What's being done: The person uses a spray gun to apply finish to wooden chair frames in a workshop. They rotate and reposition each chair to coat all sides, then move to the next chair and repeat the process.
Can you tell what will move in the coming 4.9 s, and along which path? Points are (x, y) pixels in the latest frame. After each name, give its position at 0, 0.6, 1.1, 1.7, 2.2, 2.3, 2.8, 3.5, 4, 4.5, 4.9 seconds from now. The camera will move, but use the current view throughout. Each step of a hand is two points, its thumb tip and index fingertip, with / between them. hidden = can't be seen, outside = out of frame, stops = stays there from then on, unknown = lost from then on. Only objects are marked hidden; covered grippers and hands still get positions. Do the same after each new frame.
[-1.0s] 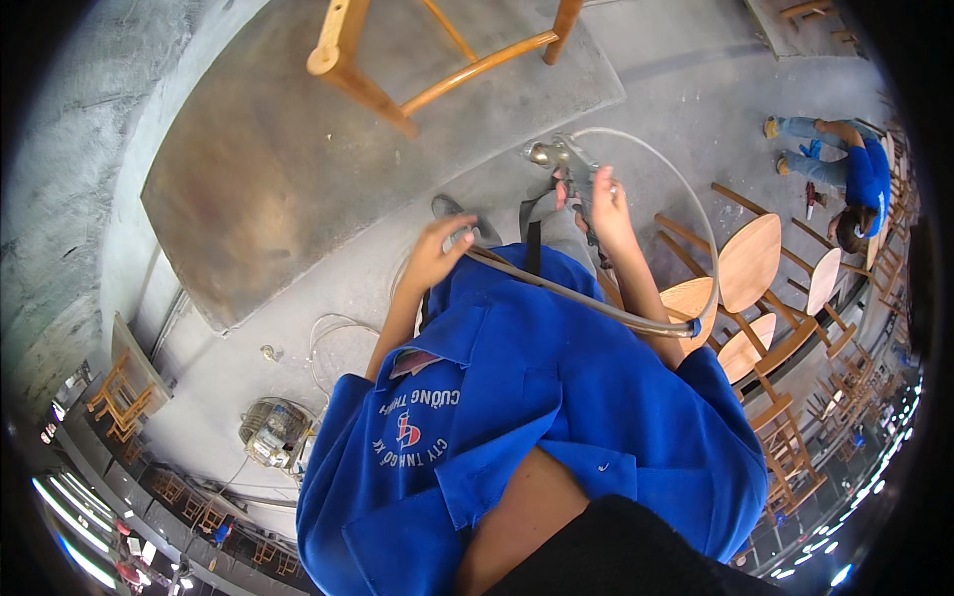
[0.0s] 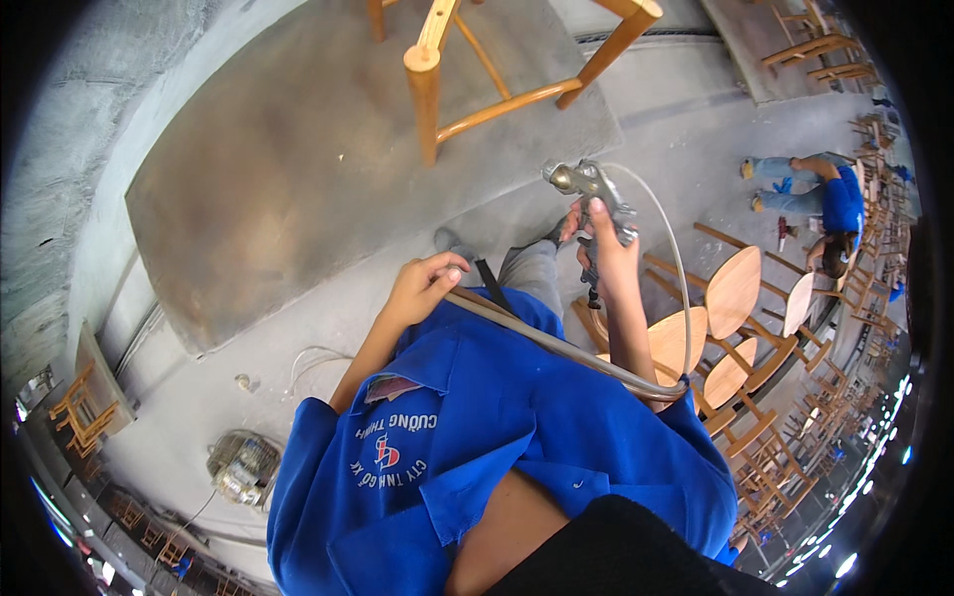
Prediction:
metal spray gun: (593, 191) (616, 148) (572, 93) (561, 98) (558, 95) (544, 90) (542, 100) (577, 114) (565, 122) outside (698, 77)
grey and brown spray hoses: (559, 344) (580, 313) (570, 264) (559, 183) (596, 162) (600, 173) (570, 170) (532, 304) (546, 306) (532, 325) (540, 323)
left hand: (460, 273)/(464, 272) (462, 239)/(472, 248) (450, 218)/(461, 227) (475, 180)/(475, 191) (556, 149)/(546, 161) (558, 155)/(547, 165) (493, 166)/(491, 174) (399, 232)/(417, 240) (422, 231)/(434, 244) (356, 223)/(382, 230) (419, 206)/(434, 219)
right hand: (597, 197)/(576, 210) (603, 155)/(594, 165) (565, 95)/(561, 114) (584, 82)/(561, 88) (587, 79)/(555, 83) (567, 69)/(537, 77) (559, 76)/(537, 90) (567, 104)/(555, 127) (551, 116)/(541, 144) outside (650, 1)/(646, 1)

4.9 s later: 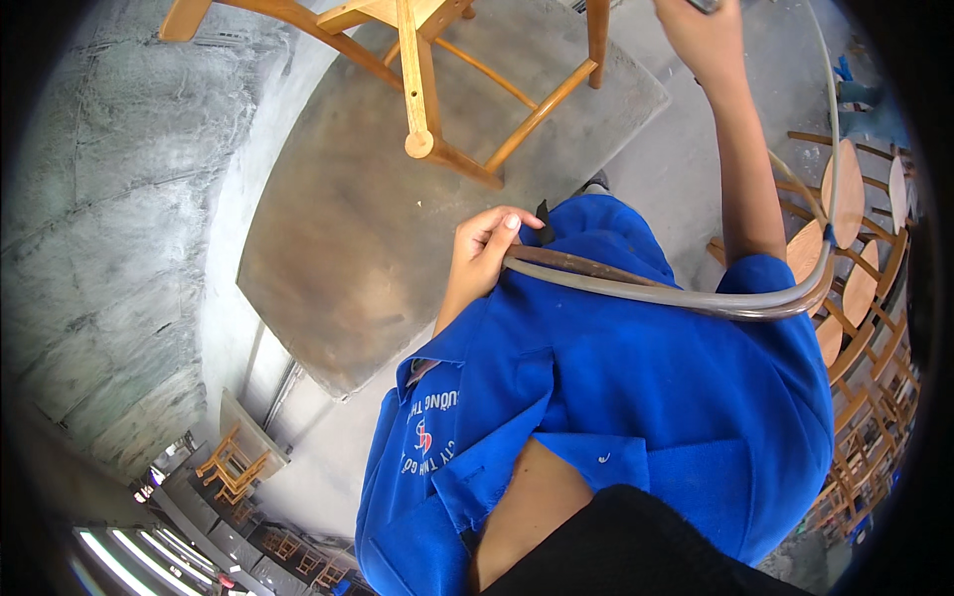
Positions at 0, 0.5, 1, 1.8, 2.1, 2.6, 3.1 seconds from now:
metal spray gun: (704, 4) (665, 85) (700, 88) outside outside outside hidden
grey and brown spray hoses: (656, 294) (615, 227) (638, 211) (647, 219) (579, 256) (557, 243) (691, 147)
left hand: (517, 215)/(535, 221) (476, 81)/(495, 101) (439, 78)/(458, 95) (492, 295)/(500, 299) (494, 247)/(501, 249) (494, 269)/(501, 270) (497, 284)/(504, 284)
right hand: outside (654, 92)/(653, 117) (693, 94)/(686, 107) outside outside unknown

